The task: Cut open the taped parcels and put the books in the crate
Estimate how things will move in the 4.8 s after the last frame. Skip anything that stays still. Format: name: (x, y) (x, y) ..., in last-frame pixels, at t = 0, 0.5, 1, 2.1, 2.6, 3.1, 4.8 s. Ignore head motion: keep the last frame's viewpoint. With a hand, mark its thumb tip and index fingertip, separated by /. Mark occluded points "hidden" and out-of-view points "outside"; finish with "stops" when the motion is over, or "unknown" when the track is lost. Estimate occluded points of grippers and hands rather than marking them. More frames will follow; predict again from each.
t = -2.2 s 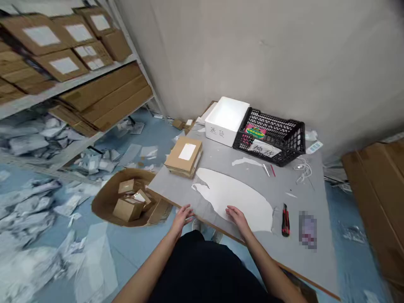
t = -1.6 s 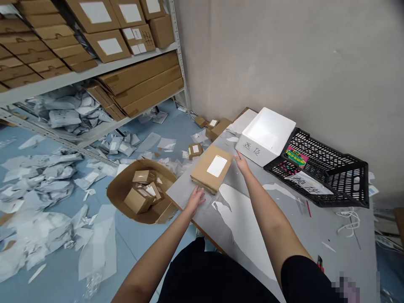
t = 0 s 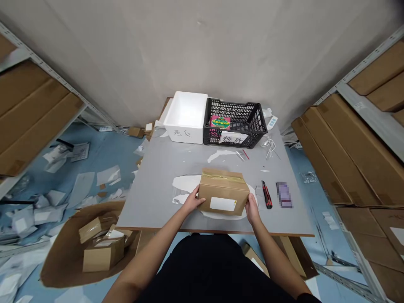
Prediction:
taped cardboard parcel with white labels: (223, 193) (226, 204) (230, 192) (227, 202) (227, 191) (227, 188) (230, 187)
left hand: (206, 199)/(202, 184) (204, 195)/(206, 194) (215, 189)/(210, 180) (208, 190)/(209, 192) (212, 188)/(208, 185) unknown
right hand: (251, 194)/(243, 192) (250, 197)/(244, 193) (251, 191)/(251, 182) (252, 196)/(244, 195) (246, 188)/(244, 183) (255, 180)/(250, 178) (238, 197)/(236, 185)

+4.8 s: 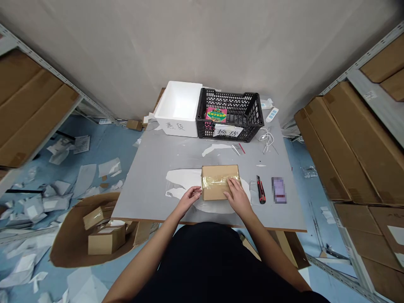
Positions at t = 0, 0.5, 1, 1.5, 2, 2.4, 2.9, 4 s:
taped cardboard parcel with white labels: (220, 183) (233, 181) (233, 179) (215, 184) (223, 192) (223, 185) (220, 189) (224, 191)
left hand: (199, 194)/(200, 189) (207, 189)/(208, 185) (211, 176)/(212, 175) (194, 188)/(192, 190) (197, 190)/(196, 188) (205, 189)/(204, 180) (197, 188)/(199, 182) (207, 195)/(204, 191)
right hand: (225, 194)/(224, 182) (257, 186)/(250, 185) (256, 184)/(252, 179) (233, 188)/(234, 178) (237, 192)/(240, 181) (242, 187)/(238, 182) (227, 193)/(227, 181) (260, 193)/(263, 190)

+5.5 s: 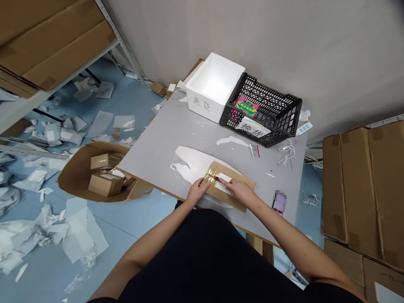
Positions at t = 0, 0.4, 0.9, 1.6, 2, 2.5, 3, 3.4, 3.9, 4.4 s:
red and black utility knife: (221, 181) (221, 180) (221, 180) (221, 180) (223, 180) (225, 181) (231, 185) (242, 192) (261, 203) (265, 209)
right hand: (229, 188)/(220, 179) (229, 187)/(220, 178) (228, 187)/(219, 177) (232, 189)/(220, 177) (232, 188)/(221, 178) (235, 189)/(223, 179) (243, 192)/(229, 184) (256, 198)/(241, 190) (276, 213)/(259, 201) (281, 221)/(264, 206)

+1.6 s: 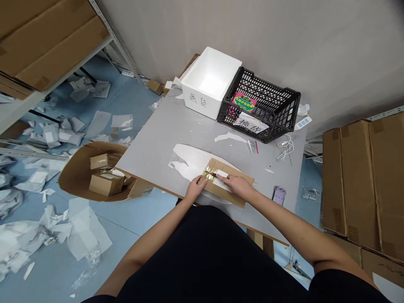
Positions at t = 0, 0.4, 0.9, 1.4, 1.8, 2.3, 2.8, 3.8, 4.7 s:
red and black utility knife: (219, 177) (220, 177) (223, 178) (229, 182) (240, 188) (259, 198) (263, 204) (260, 205) (258, 210)
left hand: (207, 180)/(206, 176) (207, 180)/(205, 176) (207, 180)/(205, 176) (206, 179)/(204, 176) (207, 180)/(205, 177) (207, 180)/(205, 177) (208, 180)/(204, 174) (221, 201)/(231, 186) (222, 199)/(230, 184)
right hand: (230, 185)/(218, 174) (229, 184)/(218, 175) (233, 185)/(221, 176) (241, 188)/(227, 180) (254, 194)/(239, 186) (275, 208)/(257, 196) (279, 216)/(262, 202) (263, 213)/(261, 202) (262, 219)/(259, 205)

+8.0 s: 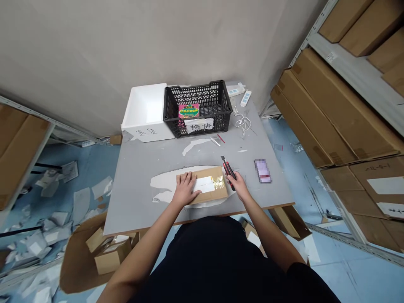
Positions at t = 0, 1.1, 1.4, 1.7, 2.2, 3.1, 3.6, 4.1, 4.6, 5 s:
red and black utility knife: (229, 171) (276, 156) (274, 154) (269, 157) (271, 164) (275, 171) (273, 175) (265, 168) (264, 178) (253, 174)
left hand: (200, 191)/(196, 176) (206, 202)/(206, 184) (206, 201)/(205, 183) unknown
right hand: (229, 175)/(229, 174) (240, 191)/(236, 180) (240, 191)/(236, 180) (240, 193)/(236, 182) (239, 195)/(237, 184) (245, 203)/(239, 192) (246, 204)/(242, 194) (238, 197)/(235, 186) (243, 206)/(239, 195) unknown

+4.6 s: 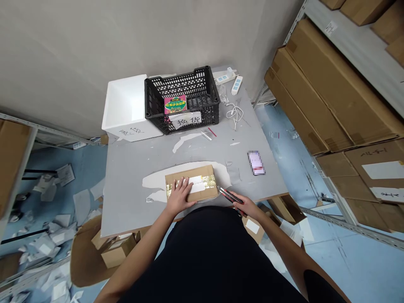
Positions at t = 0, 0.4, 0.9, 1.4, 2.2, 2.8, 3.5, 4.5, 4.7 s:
taped cardboard parcel with white labels: (192, 185) (191, 184) (192, 184) (191, 184) (191, 172) (190, 175) (192, 184) stops
red and black utility knife: (230, 197) (227, 183) (225, 175) (163, 172) (163, 172) (163, 172) (163, 172) (159, 198) (39, 258)
left hand: (195, 202)/(194, 184) (196, 201)/(193, 182) (173, 186)/(162, 178) (165, 178)/(177, 181) unknown

